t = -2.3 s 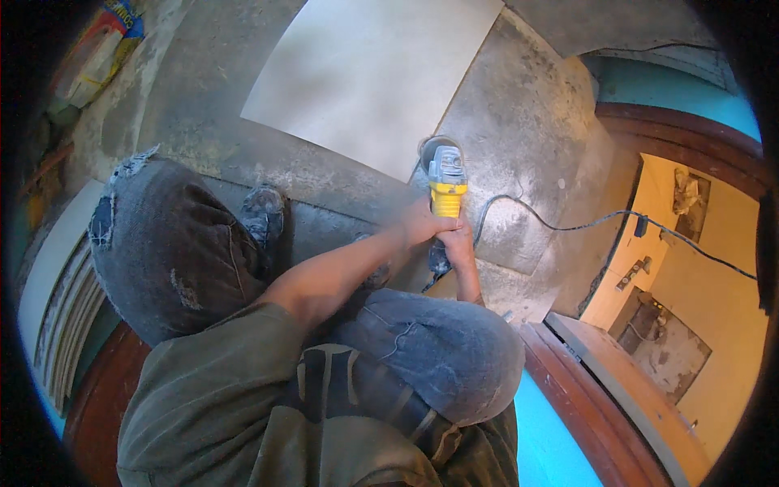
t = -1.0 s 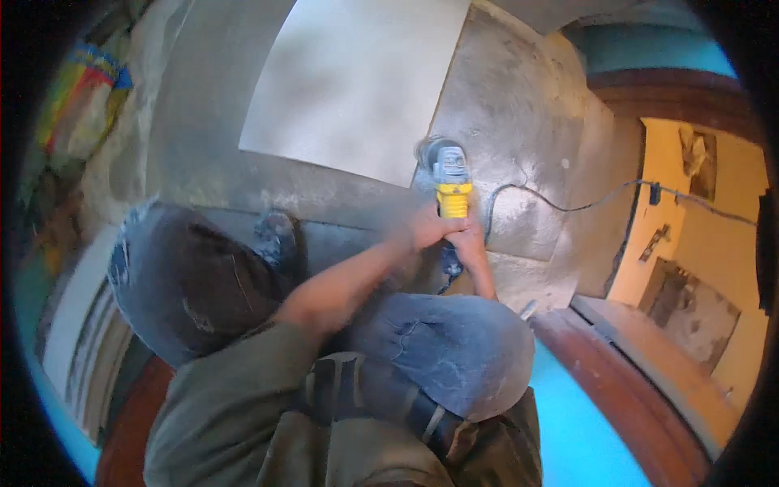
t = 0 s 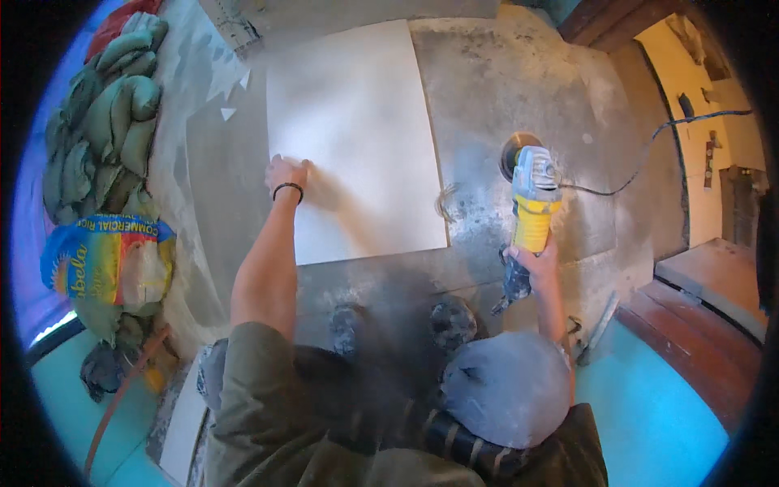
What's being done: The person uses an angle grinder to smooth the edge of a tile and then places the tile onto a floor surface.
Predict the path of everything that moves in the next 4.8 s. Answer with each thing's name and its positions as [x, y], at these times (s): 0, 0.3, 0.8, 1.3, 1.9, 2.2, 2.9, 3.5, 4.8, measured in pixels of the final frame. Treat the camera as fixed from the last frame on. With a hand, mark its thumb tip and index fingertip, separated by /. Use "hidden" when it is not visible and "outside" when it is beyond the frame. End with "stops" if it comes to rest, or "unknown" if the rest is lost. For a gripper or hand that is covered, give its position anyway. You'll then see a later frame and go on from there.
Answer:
yellow angle grinder: [533, 217] [536, 216] [507, 211] [535, 240] [535, 186] [543, 104] [527, 85] stops
large white tile: [355, 146] [366, 139] [355, 155] [355, 155] [355, 155] [355, 155] [356, 145] [357, 144] [278, 170]
left hand: [305, 156]/[274, 155] [324, 145]/[299, 144] [494, 217]/[504, 209] [489, 302]/[501, 282] [511, 266]/[512, 244] [314, 180]/[318, 177] [305, 205]/[284, 211] [302, 225]/[287, 239] [205, 194]/[206, 183]
right hand: [512, 246]/[520, 221] [516, 224]/[528, 198] [490, 244]/[504, 212] [477, 308]/[508, 268] [520, 261]/[536, 232] [535, 141]/[559, 133] [521, 149]/[540, 138] [457, 234]/[475, 233] [267, 436]/[285, 442]

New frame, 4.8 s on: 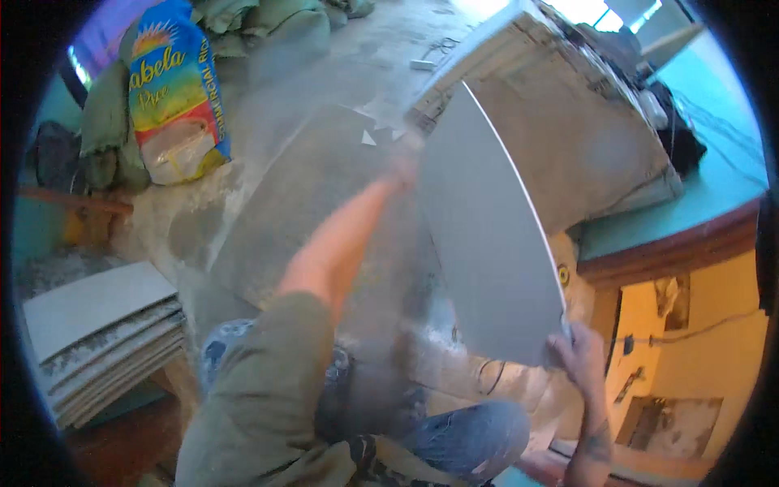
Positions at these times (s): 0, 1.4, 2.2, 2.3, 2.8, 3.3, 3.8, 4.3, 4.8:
yellow angle grinder: [564, 278] [564, 278] [564, 278] [564, 278] [579, 315] [574, 312] [586, 307] [619, 297] [649, 292]
large white tile: [489, 237] [561, 232] [581, 251] [577, 252] [566, 253] [591, 247] [604, 241] [608, 263] [627, 269]
left hand: [451, 197]/[450, 190] [460, 136]/[468, 120] [595, 212]/[589, 202] [594, 212]/[588, 203] [590, 204]/[581, 192] [601, 205]/[594, 195] [618, 205]/[613, 196] [621, 226]/[622, 221] [638, 233]/[628, 232]
right hand: [570, 348]/[583, 349] [640, 279]/[647, 277] [615, 322]/[616, 320] [591, 336]/[591, 335] [595, 333]/[605, 331] [598, 320]/[607, 323] [623, 305]/[625, 309] [666, 294]/[662, 294] [691, 300]/[690, 297]

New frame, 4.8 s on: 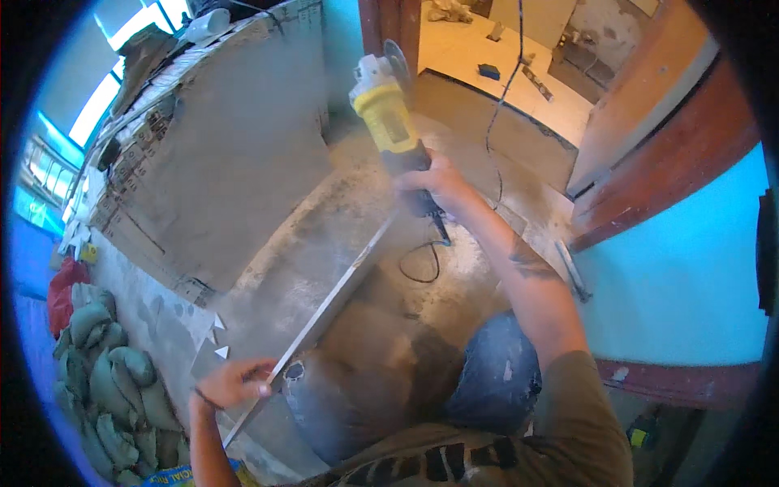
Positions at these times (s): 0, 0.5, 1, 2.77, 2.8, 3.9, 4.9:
yellow angle grinder: [392, 128] [361, 102] [383, 101] [368, 122] [369, 114] [472, 201] [409, 216]
large white tile: [326, 314] [459, 319] [459, 319] [459, 319] [459, 319] [459, 319] [234, 399]
left hand: [271, 383]/[274, 359] [446, 113]/[424, 118] [453, 85]/[477, 103] [509, 131]/[472, 107] [516, 119]/[476, 97] [428, 347]/[414, 314] [243, 356]/[233, 361]
right hand: [397, 179]/[396, 159] [407, 162]/[435, 137] [512, 52]/[465, 89] [480, 244]/[488, 126] [482, 233]/[498, 114] [430, 308]/[428, 261] [340, 349]/[338, 329]

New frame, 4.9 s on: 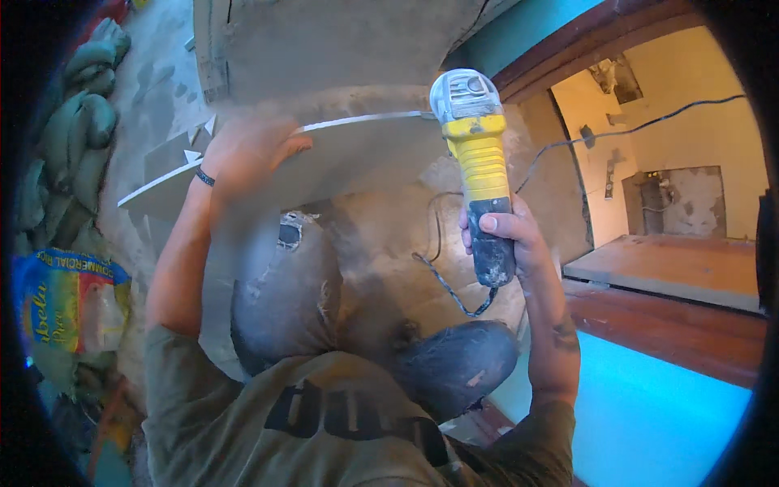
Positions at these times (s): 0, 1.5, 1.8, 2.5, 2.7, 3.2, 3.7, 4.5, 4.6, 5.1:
yellow angle grinder: [483, 170] [503, 175] [610, 166] [598, 165] [551, 193] [442, 246] [536, 248] [453, 319] [454, 296] [444, 242]
large white tile: [316, 164] [335, 160] [442, 167] [396, 180] [374, 200] [286, 261] [348, 296] [256, 406] stops
left hand: [305, 139]/[280, 135] [326, 134]/[306, 126] [404, 143]/[384, 142] [369, 150]/[336, 139] [355, 168]/[322, 156] [287, 207]/[263, 188] [350, 261]/[333, 240] unknown
right hand: [490, 217]/[468, 198] [507, 212]/[491, 200] [602, 195]/[584, 182] [597, 185]/[571, 158] [551, 210]/[527, 193] [439, 256]/[430, 250] [522, 260]/[504, 250] [441, 335]/[415, 303] [435, 314]/[410, 286] [429, 257]/[398, 266]

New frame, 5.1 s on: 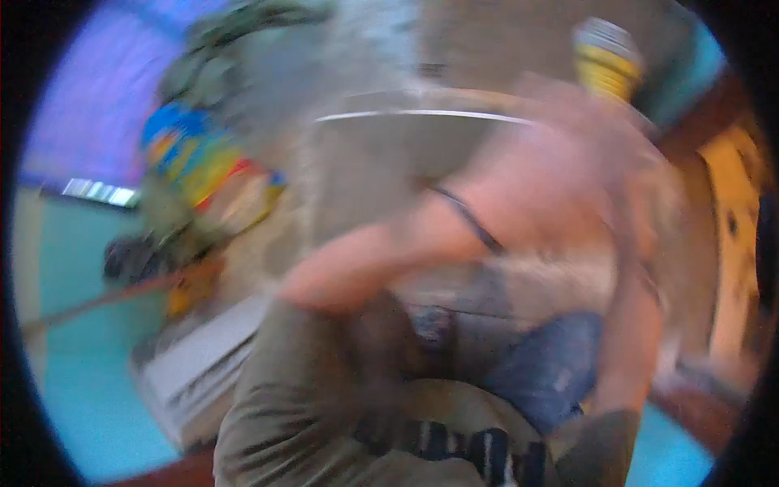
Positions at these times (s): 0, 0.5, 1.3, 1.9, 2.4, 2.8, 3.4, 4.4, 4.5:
yellow angle grinder: [606, 88] [699, 150] [648, 167] [634, 156] [635, 164] [633, 164] [633, 167] [639, 169] [640, 168]
large white tile: [420, 152] [533, 143] [521, 144] [513, 141] [513, 145] [514, 147] [511, 149] [520, 147] [520, 147]
left hand: [609, 208]/[631, 168] [545, 111]/[528, 96] [519, 119]/[503, 105] [515, 116]/[502, 101] [518, 121]/[503, 107] stops
right hand: [598, 97]/[578, 106] [691, 153]/[685, 141] [642, 165]/[637, 177] [628, 156]/[626, 171] [629, 164]/[627, 177] [625, 163]/[624, 174] [625, 166]/[623, 176] [634, 169]/[631, 176] [635, 169]/[632, 176]

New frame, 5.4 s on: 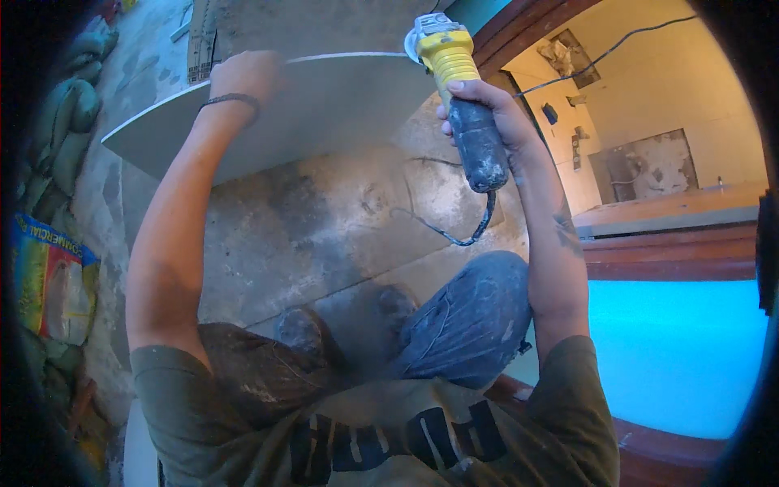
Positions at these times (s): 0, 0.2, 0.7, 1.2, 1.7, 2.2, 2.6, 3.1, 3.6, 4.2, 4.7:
yellow angle grinder: [460, 83] [461, 81] [457, 78] [461, 81] [514, 26] outside outside [543, 2] [537, 11] [489, 2] [493, 54]
large white tile: [292, 110] [294, 108] [292, 108] [292, 107] [325, 87] [423, 54] [434, 62] [434, 62] [434, 62] [422, 61] [307, 100]
left hand: [286, 82]/[266, 69] [288, 77]/[268, 64] [286, 76]/[267, 61] [283, 74]/[268, 60] [318, 51]/[302, 38] [413, 24]/outside [348, 239]/[331, 169] [379, 186]/[363, 118] [382, 190]/[366, 116] [410, 26]/outside [286, 68]/[265, 57]
right hand: [456, 80]/[446, 95] [458, 80]/[449, 96] [454, 77]/[444, 93] [455, 81]/[446, 93] [507, 26]/[492, 32] [498, 7]/[489, 13] [540, 13]/[520, 15] [552, 16]/[534, 15] [547, 27]/[527, 22] [491, 12]/[477, 10] [485, 61]/[478, 57]

